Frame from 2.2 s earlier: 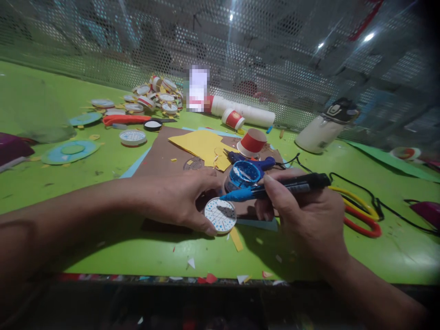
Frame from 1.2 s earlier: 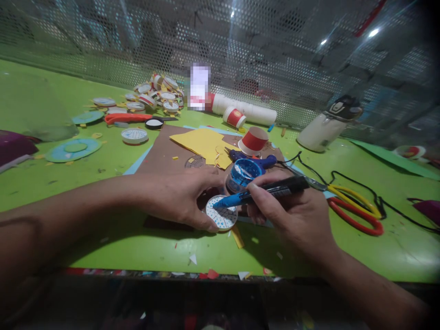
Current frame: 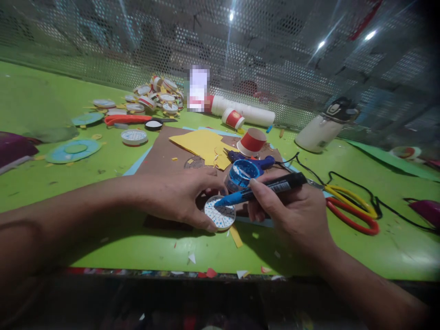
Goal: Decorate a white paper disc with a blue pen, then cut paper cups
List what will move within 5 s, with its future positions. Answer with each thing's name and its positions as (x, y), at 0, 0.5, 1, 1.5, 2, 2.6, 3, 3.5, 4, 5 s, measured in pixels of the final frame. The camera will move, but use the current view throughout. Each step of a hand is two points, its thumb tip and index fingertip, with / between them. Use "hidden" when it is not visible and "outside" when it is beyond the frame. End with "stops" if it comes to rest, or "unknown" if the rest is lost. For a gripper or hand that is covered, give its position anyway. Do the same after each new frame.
blue and black marker pen: (261, 191) (259, 191) (256, 191) (270, 188) (261, 191) (259, 191) (266, 188) (273, 189) (260, 192) (261, 191)
right hand: (250, 183)/(253, 194) (247, 186)/(250, 194) (245, 184)/(250, 194) (261, 177)/(261, 191) (249, 186)/(252, 190) (244, 187)/(251, 195) (253, 181)/(257, 193) (261, 179)/(263, 189) (247, 188)/(249, 192) (249, 183)/(252, 195)

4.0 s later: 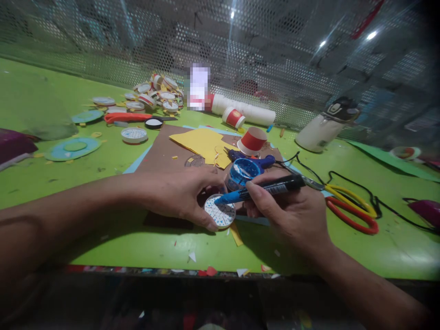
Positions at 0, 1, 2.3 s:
blue and black marker pen: (260, 191) (262, 189) (298, 153)
left hand: (219, 229)/(229, 202) (220, 229)/(229, 204) (215, 229)/(228, 193)
right hand: (247, 186)/(249, 191) (250, 182)/(252, 194) (289, 144)/(284, 154)

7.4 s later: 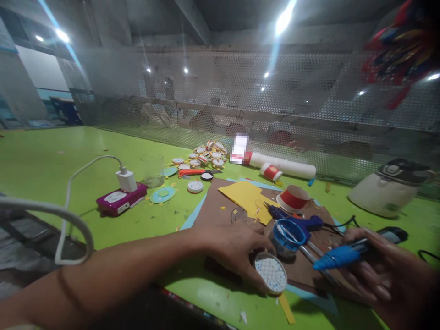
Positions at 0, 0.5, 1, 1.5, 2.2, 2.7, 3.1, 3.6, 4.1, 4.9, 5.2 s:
blue and black marker pen: (361, 248) (361, 257) (351, 256) (339, 256) (314, 260) (310, 259) (309, 259) (309, 260) (328, 257) (312, 258) (311, 258)
left hand: (271, 304)/(275, 264) (271, 306)/(276, 263) (268, 298)/(275, 264) (267, 294)/(274, 264) (269, 298)/(275, 265) stops
right hand: (354, 234)/(350, 241) (345, 235)/(345, 249) unknown

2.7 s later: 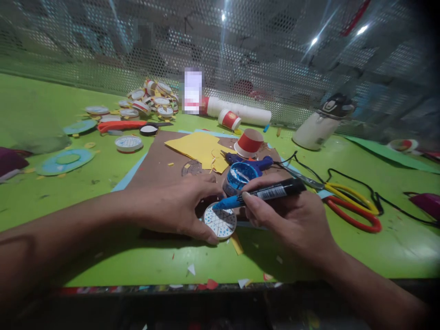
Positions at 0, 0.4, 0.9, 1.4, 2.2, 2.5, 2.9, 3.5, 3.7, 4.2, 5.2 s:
blue and black marker pen: (259, 195) (258, 196) (258, 197) (276, 189) (261, 194) (260, 194) (259, 193) (268, 190) (262, 192) (260, 194) (270, 193)
right hand: (242, 198)/(244, 195) (242, 198)/(242, 195) (241, 199)/(242, 197) (260, 186)/(262, 188) (244, 196)/(246, 197) (242, 198)/(245, 198) (242, 194)/(247, 203) (252, 187)/(255, 192) (245, 192)/(249, 194) (242, 197)/(244, 198) (254, 192)/(251, 192)

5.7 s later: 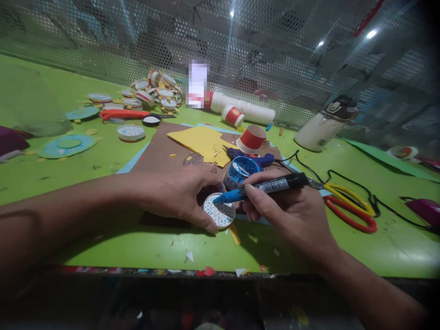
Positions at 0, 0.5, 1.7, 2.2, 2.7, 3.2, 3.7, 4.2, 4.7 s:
blue and black marker pen: (261, 189) (259, 189) (271, 182) (302, 158) (270, 160) (269, 159) (280, 181) (262, 184) (259, 185)
right hand: (245, 189)/(243, 192) (242, 191)/(240, 192) (258, 179)/(256, 183) (295, 148)/(295, 157) (255, 159)/(254, 161) (257, 158)/(257, 162) (267, 174)/(267, 180) (246, 185)/(249, 187) (243, 187)/(245, 189)

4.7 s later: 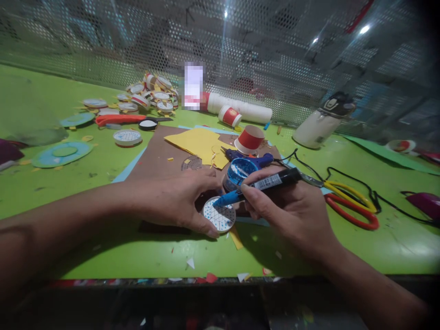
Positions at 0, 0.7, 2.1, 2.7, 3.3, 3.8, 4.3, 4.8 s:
blue and black marker pen: (258, 188) (276, 180) (262, 190) (275, 185) (260, 190) (259, 195) (266, 189) (308, 149)
right hand: (243, 191)/(244, 192) (262, 175)/(264, 186) (247, 189)/(251, 190) (258, 181)/(259, 187) (243, 192)/(245, 196) (243, 195)/(243, 199) (250, 188)/(250, 190) (295, 138)/(293, 156)

